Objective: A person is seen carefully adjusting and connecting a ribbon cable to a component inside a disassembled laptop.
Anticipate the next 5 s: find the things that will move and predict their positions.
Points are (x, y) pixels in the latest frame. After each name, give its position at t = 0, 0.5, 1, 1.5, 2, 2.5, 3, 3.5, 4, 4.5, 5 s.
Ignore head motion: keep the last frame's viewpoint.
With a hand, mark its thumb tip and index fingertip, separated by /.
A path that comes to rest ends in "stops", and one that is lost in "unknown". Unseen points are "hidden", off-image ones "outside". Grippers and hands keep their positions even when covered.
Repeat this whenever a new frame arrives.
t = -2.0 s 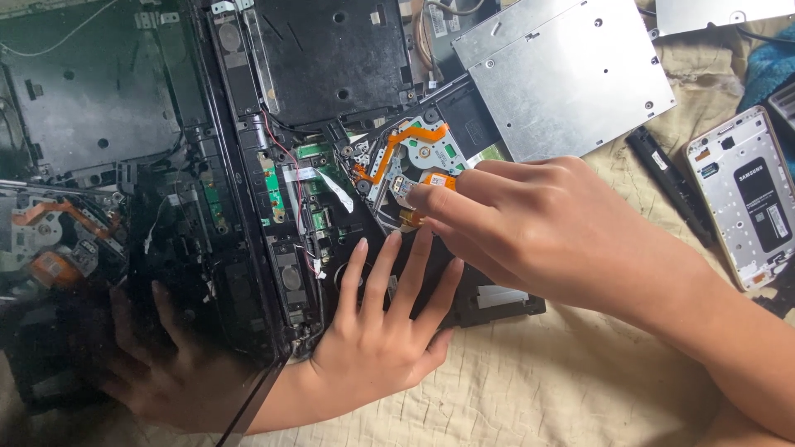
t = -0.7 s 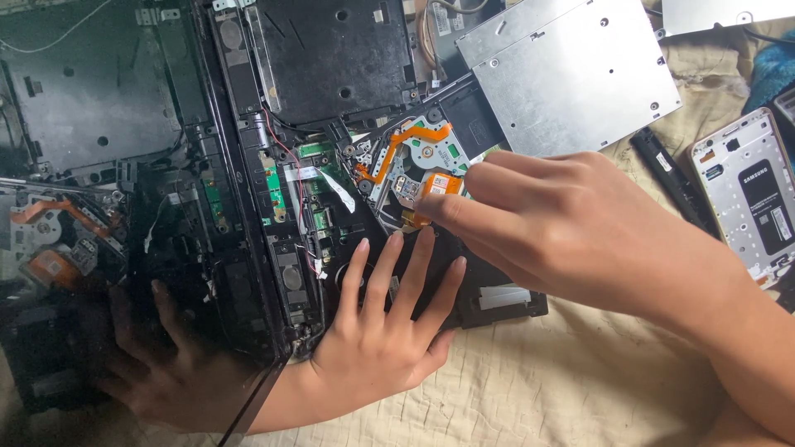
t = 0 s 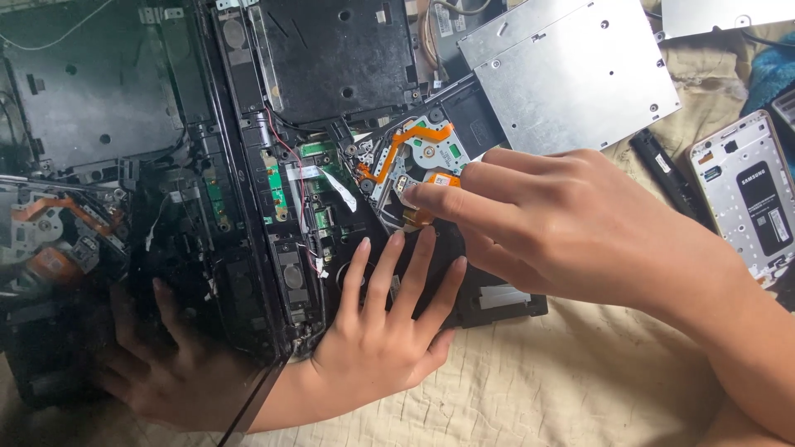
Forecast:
right hand: (483, 216)/(426, 183) (487, 237)/(421, 199) (482, 220)/(437, 178) (466, 229)/(426, 196) (464, 231)/(430, 199) (467, 226)/(432, 196) (467, 226)/(430, 195) (471, 225)/(430, 191) (457, 223)/(430, 195) (590, 425)/(649, 432) outside

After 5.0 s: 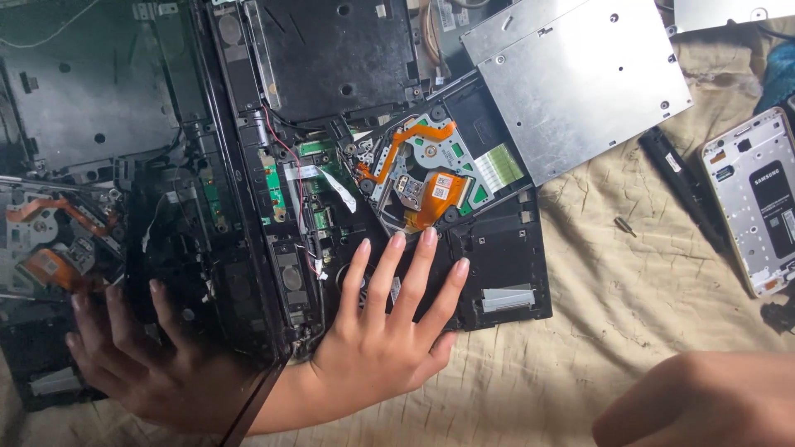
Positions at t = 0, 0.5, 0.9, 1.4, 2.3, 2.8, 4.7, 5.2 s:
left hand: (454, 330)/(461, 261) (449, 325)/(458, 260) (447, 327)/(454, 271) (445, 329)/(453, 272) (445, 329)/(453, 272) (444, 331)/(451, 274) (448, 324)/(458, 265) (445, 329)/(458, 269)
right hand: outside outside (451, 236)/(420, 215) (463, 238)/(408, 194) (465, 246)/(411, 203) (443, 235)/(427, 219) unknown

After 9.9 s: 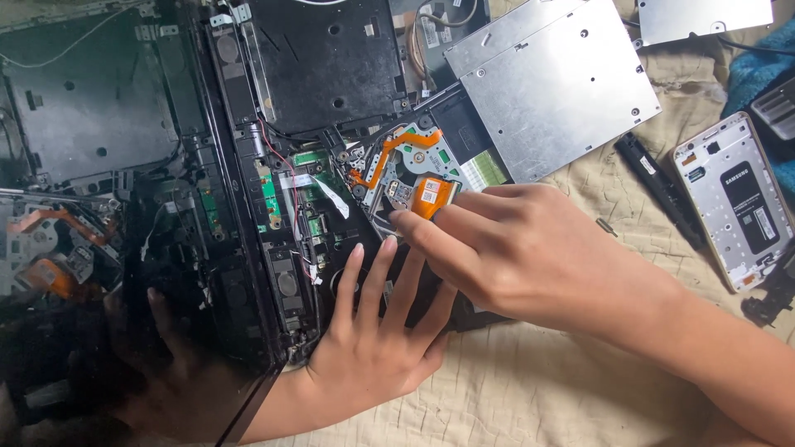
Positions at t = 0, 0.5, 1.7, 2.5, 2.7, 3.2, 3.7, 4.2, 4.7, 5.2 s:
left hand: (441, 334)/(447, 275) (441, 337)/(446, 277) (444, 335)/(449, 275) (444, 335)/(423, 263) (443, 339)/(414, 264) (432, 347)/(439, 278) (432, 348)/(440, 282) (431, 347)/(440, 283) (428, 346)/(441, 286) (426, 343)/(439, 285)
right hand: (436, 245)/(409, 205) (433, 250)/(408, 215) (445, 260)/(386, 231) (425, 254)/(391, 231) (437, 265)/(383, 227) (479, 120)/(457, 89) (445, 126)/(436, 108) (420, 132)/(415, 110) (426, 136)/(418, 103) (464, 126)/(436, 83)

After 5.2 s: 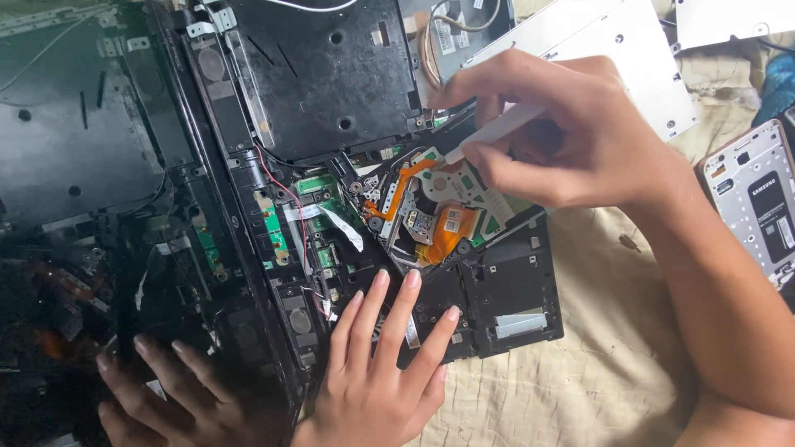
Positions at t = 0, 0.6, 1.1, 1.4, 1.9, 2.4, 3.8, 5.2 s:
right hand: (480, 152)/(449, 107) (466, 160)/(439, 101) (463, 146)/(441, 111) (462, 143)/(446, 113) (476, 143)/(444, 119) (468, 181)/(417, 139) (486, 180)/(424, 148) (471, 178)/(413, 127)

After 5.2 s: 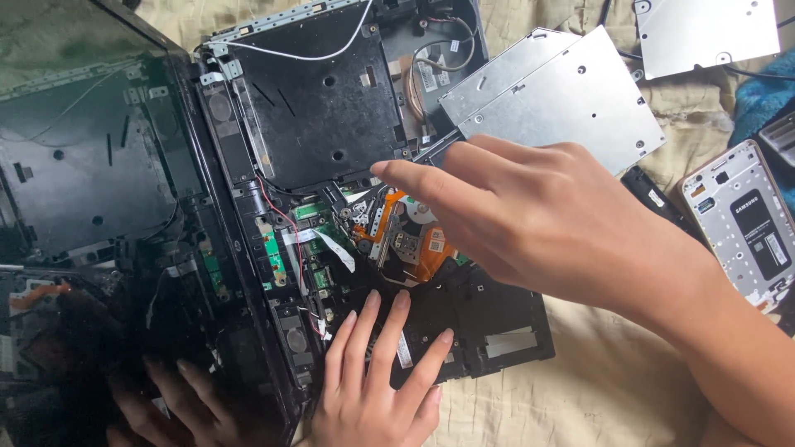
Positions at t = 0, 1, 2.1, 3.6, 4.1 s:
right hand: (450, 200)/(394, 156) (440, 210)/(402, 182) (401, 252)/(346, 214) (397, 263)/(356, 224) (402, 251)/(375, 227)

